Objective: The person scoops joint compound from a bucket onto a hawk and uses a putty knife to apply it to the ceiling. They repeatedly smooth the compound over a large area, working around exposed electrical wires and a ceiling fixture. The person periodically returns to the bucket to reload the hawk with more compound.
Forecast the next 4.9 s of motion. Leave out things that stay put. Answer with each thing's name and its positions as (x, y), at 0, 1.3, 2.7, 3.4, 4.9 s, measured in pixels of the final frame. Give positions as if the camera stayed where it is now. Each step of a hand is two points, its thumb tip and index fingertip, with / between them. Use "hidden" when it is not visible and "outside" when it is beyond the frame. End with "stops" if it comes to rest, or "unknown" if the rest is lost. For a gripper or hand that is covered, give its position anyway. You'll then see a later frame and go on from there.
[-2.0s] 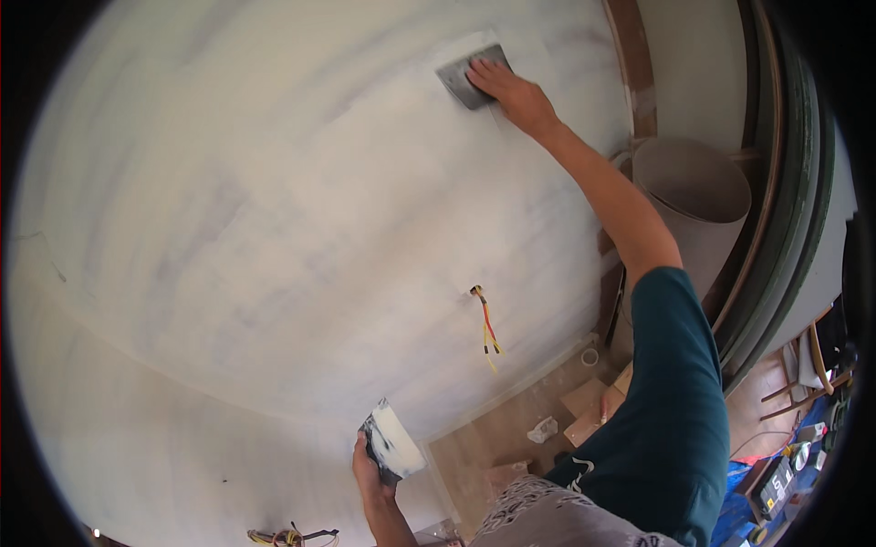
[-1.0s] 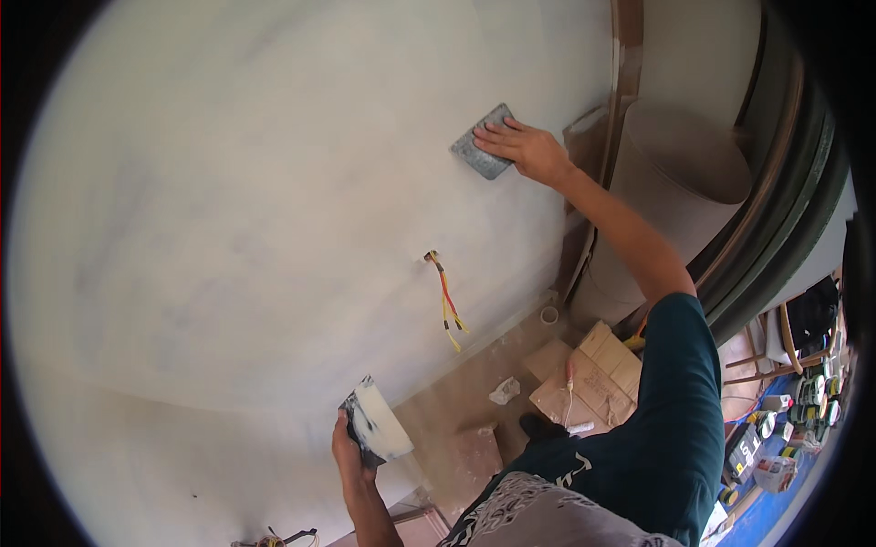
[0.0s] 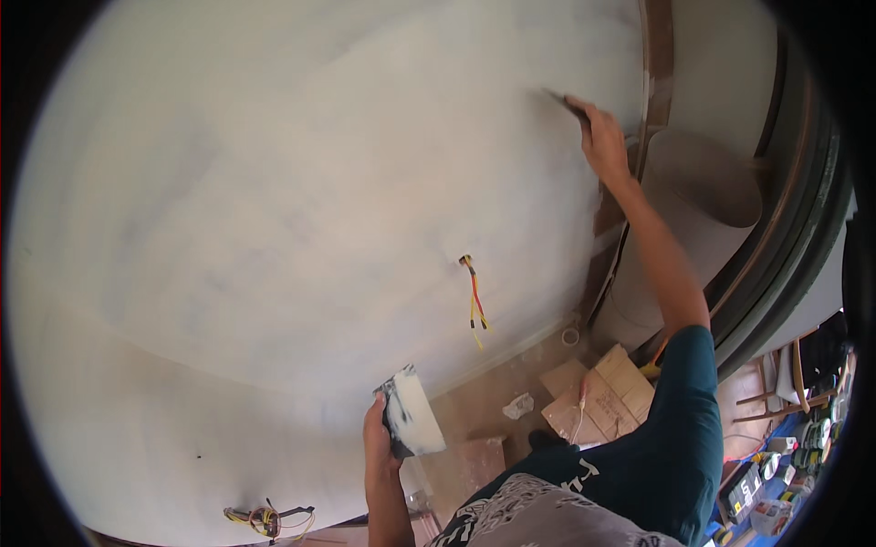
small gray putty scraper: (565, 105) (503, 225) (492, 206) (544, 78) (541, 230)
wide compound-covered scraper (hawk): (408, 413) (391, 424) stops
left hand: (379, 394)/(399, 388) (360, 410)/(378, 401) stops
right hand: (586, 119)/(573, 100) (526, 233)/(497, 220) (516, 217)/(484, 202) (563, 97)/(549, 74) (558, 237)/(536, 226)

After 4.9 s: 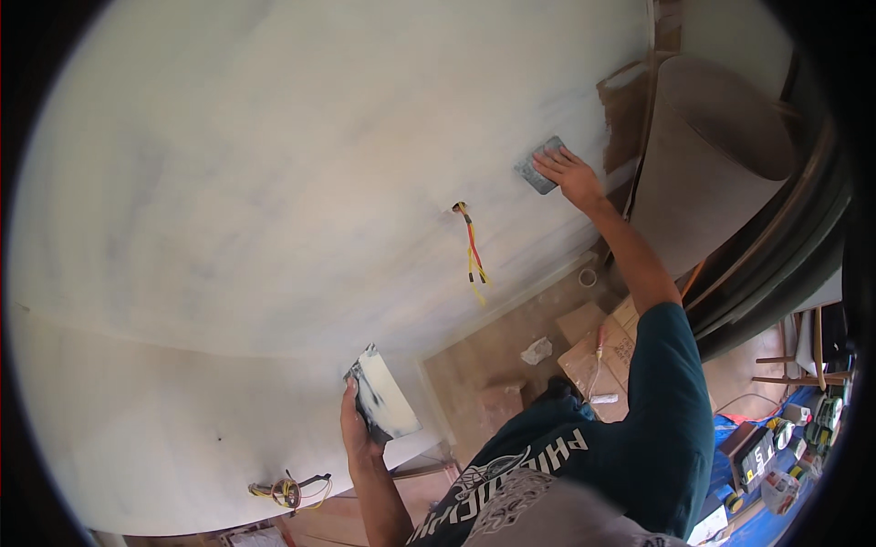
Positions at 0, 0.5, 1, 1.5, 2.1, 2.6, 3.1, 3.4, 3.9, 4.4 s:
small gray putty scraper: (543, 165) (572, 32) (542, 61) (410, 435) (377, 463) (401, 486) (388, 482) (379, 447) (499, 301) outside
wide compound-covered scraper (hawk): (381, 395) (391, 389) (419, 388) (394, 427) (375, 496) (350, 502) (358, 479) (355, 478) (357, 430) (380, 397)
left hand: (347, 381)/(367, 369) (362, 376)/(378, 364) (389, 382)/(405, 369) (375, 437)/(381, 422) (352, 497)/(362, 477) (335, 509)/(340, 492) (336, 485)/(339, 471) (338, 484)/(340, 465) (329, 439)/(329, 421) (353, 403)/(357, 390)
right hand: (564, 173)/(537, 162) (580, 40)/(571, 27) (548, 61)/(546, 54) (418, 437)/(392, 433) (408, 466)/(369, 472) (423, 487)/(394, 492) (406, 479)/(366, 480) (412, 460)/(378, 463) (496, 301)/(498, 279) outside

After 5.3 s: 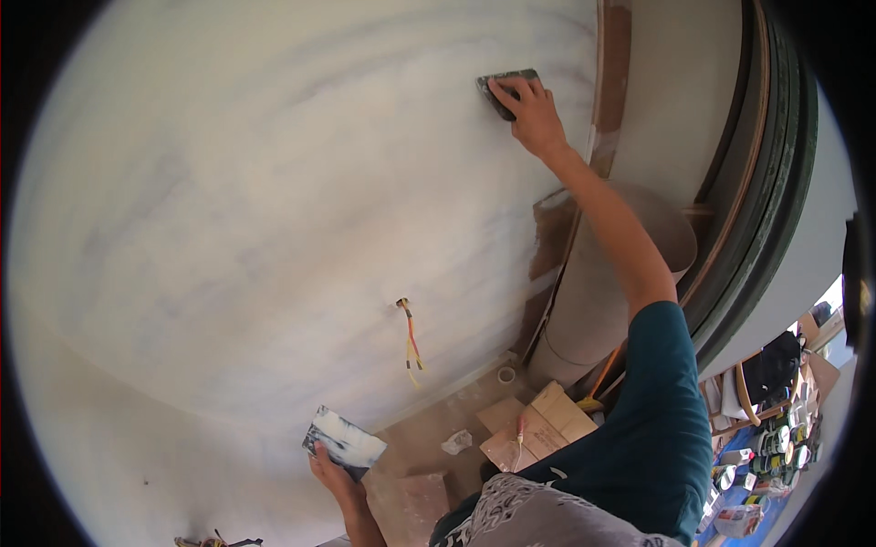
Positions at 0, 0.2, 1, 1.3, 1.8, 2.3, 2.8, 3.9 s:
small gray putty scraper: (508, 92) (514, 138) (521, 94) (516, 178) (479, 344) (447, 451) (420, 527) outside
wide compound-covered scraper (hawk): (344, 443) (343, 438) (344, 441) (344, 450) (363, 462) (380, 522) outside outside
left hand: (315, 444)/(320, 433) (317, 438)/(323, 428) (314, 441)/(321, 431) (315, 449)/(322, 440) (330, 462)/(346, 454) (358, 533)/(370, 520) outside outside
right hand: (522, 113)/(493, 86) (522, 161)/(499, 132) (536, 119)/(509, 89) (522, 203)/(503, 173) (507, 283)/(505, 268) (435, 448)/(437, 441) (405, 526)/(398, 518) outside

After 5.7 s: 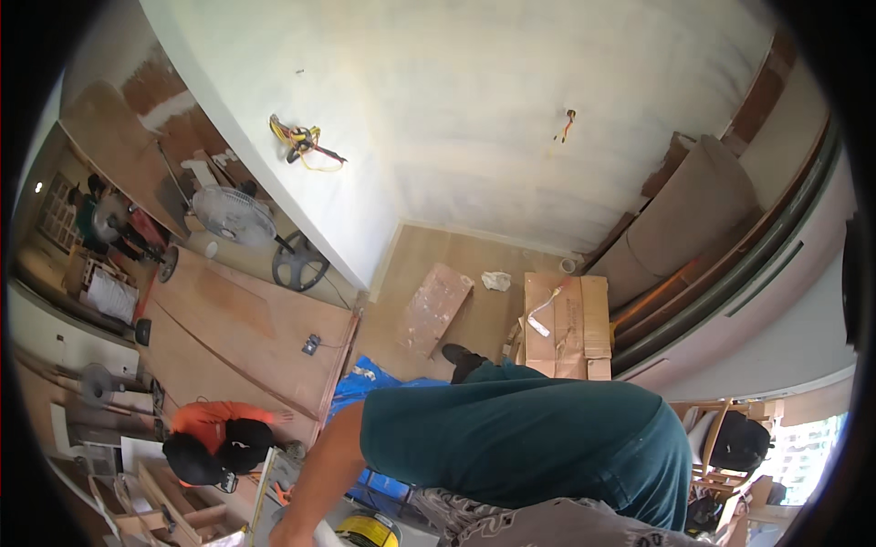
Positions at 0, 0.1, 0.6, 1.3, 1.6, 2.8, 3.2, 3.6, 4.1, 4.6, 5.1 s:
small gray putty scraper: hidden hidden hidden (335, 526) (307, 528) (277, 511) (237, 538) outside outside outside (307, 406)
compound-coated wooden stir stick: (326, 535) (339, 534) (342, 535) outside outside outside outside outside outside outside outside
left hand: (292, 527)/(278, 535) (293, 532)/(279, 539) outside outside outside outside outside outside outside outside outside
right hand: outside outside outside outside outside outside/(249, 537) outside outside outside outside (276, 405)/(294, 407)

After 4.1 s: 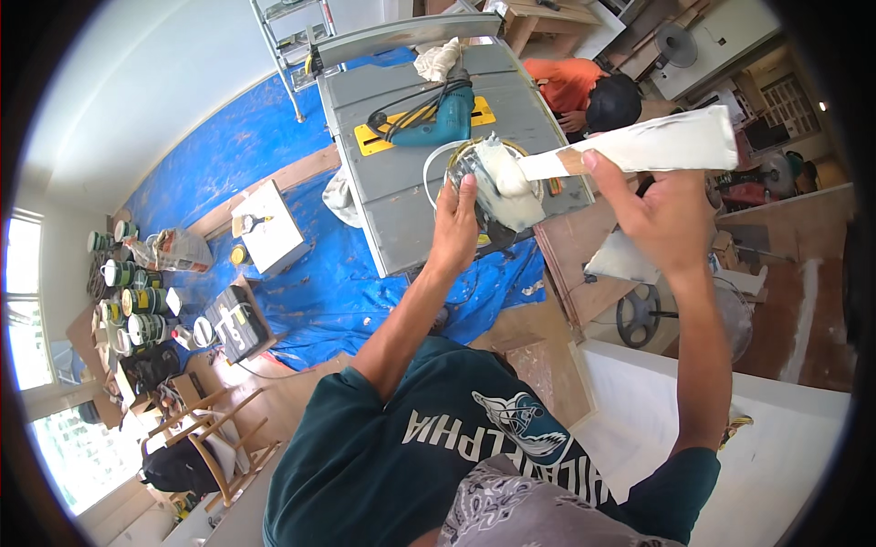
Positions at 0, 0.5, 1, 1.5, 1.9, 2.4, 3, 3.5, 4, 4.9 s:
small gray putty scraper: (621, 257) (588, 237) (610, 288) (576, 327) (548, 209) (568, 188) (562, 132) (611, 246) (574, 425) (520, 527)
wide compound-covered scraper (hawk): (498, 186) (481, 194) (473, 179) (487, 170) (485, 135) (487, 131) (495, 134) (556, 177) (638, 341) (615, 511)
compound-coated wooden stir stick: (609, 152) (561, 147) (552, 134) (552, 134) (552, 134) (552, 134) hidden hidden hidden hidden
left hand: (471, 175)/(479, 167) (443, 180)/(460, 176) (444, 152)/(463, 155) (462, 131)/(476, 139) (474, 85)/(484, 101) (447, 95)/(469, 102) (448, 112)/(471, 109) (559, 140)/(558, 124) (668, 330)/(658, 327) (636, 516)/(622, 515)
right hand: (594, 159)/(597, 149) (555, 152)/(561, 150) (633, 266)/(621, 281) (585, 328)/(577, 317) (571, 196)/(555, 190) (565, 197)/(574, 159) (544, 170)/(567, 131) (601, 268)/(613, 252) (576, 428)/(577, 422) (522, 529)/(516, 524)

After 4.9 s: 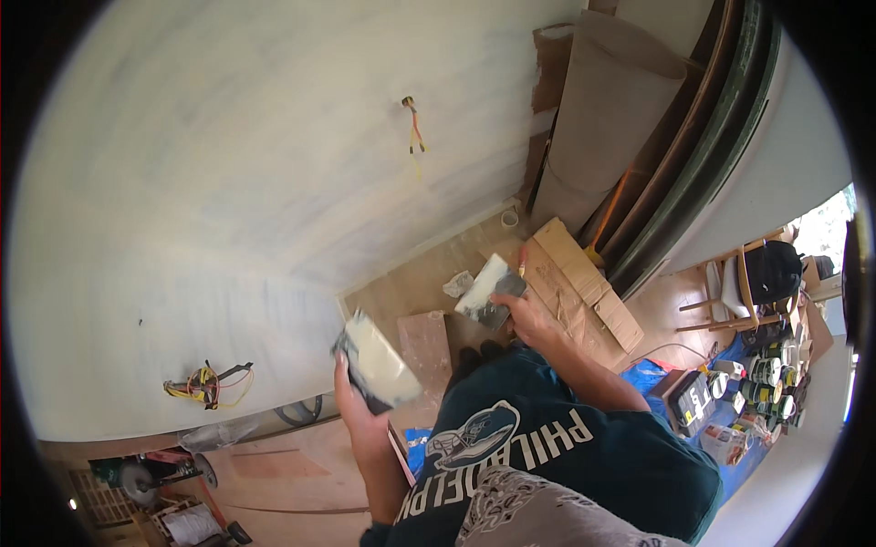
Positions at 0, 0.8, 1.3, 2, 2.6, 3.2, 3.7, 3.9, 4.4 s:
small gray putty scraper: (490, 291) (417, 226) (447, 152) outside outside outside (496, 53) (498, 74) outside
wide compound-covered scraper (hawk): (375, 364) (350, 238) (387, 160) (335, 214) (339, 222) (349, 206) (344, 225) (347, 221) (341, 216)
left hand: (336, 354)/(353, 335) (319, 195)/(352, 194) (384, 112)/(399, 128) (309, 195)/(328, 194) (315, 209)/(330, 205) (329, 189)/(345, 190) (326, 207)/(340, 209) (328, 201)/(342, 204) (317, 201)/(334, 200)
right hand: (492, 297)/(493, 289) (441, 265)/(401, 235) (465, 187)/(436, 159) (520, 5)/outside outside outside (510, 66)/(494, 47) (512, 87)/(496, 69) outside

